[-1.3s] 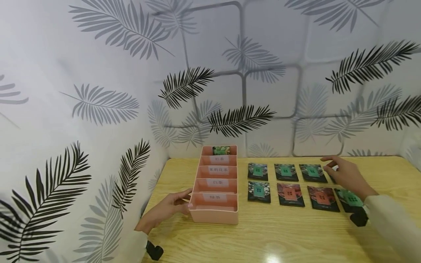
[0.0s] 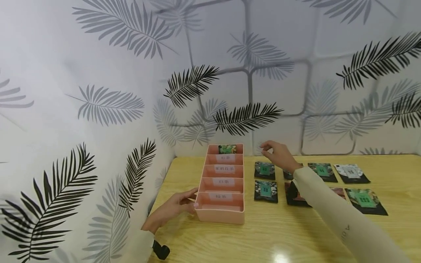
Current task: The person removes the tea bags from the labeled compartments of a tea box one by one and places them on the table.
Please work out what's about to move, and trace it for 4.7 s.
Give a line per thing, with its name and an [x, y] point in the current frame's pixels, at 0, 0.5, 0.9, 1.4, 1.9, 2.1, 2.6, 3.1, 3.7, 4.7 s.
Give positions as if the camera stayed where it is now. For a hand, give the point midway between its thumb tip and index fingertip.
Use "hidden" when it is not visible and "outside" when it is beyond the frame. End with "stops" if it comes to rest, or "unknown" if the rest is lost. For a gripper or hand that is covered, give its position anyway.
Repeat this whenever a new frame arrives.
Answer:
green and black tea bag: [227, 149] [227, 149] [227, 149] [226, 149] [226, 149] [226, 149] [232, 140] [245, 147] [264, 159] [315, 194]
right hand: [258, 148] [243, 147] [235, 147] [231, 146] [230, 148] [231, 145] [239, 135] [252, 138] [270, 148] [319, 179]

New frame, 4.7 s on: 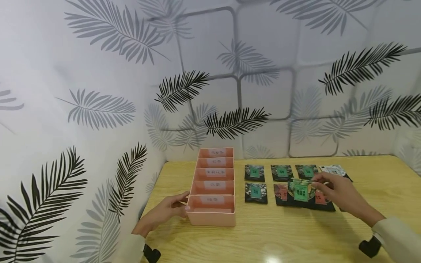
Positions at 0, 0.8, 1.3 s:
green and black tea bag: [301, 194] [343, 221] [361, 232]
right hand: [305, 179] [340, 201] [352, 208]

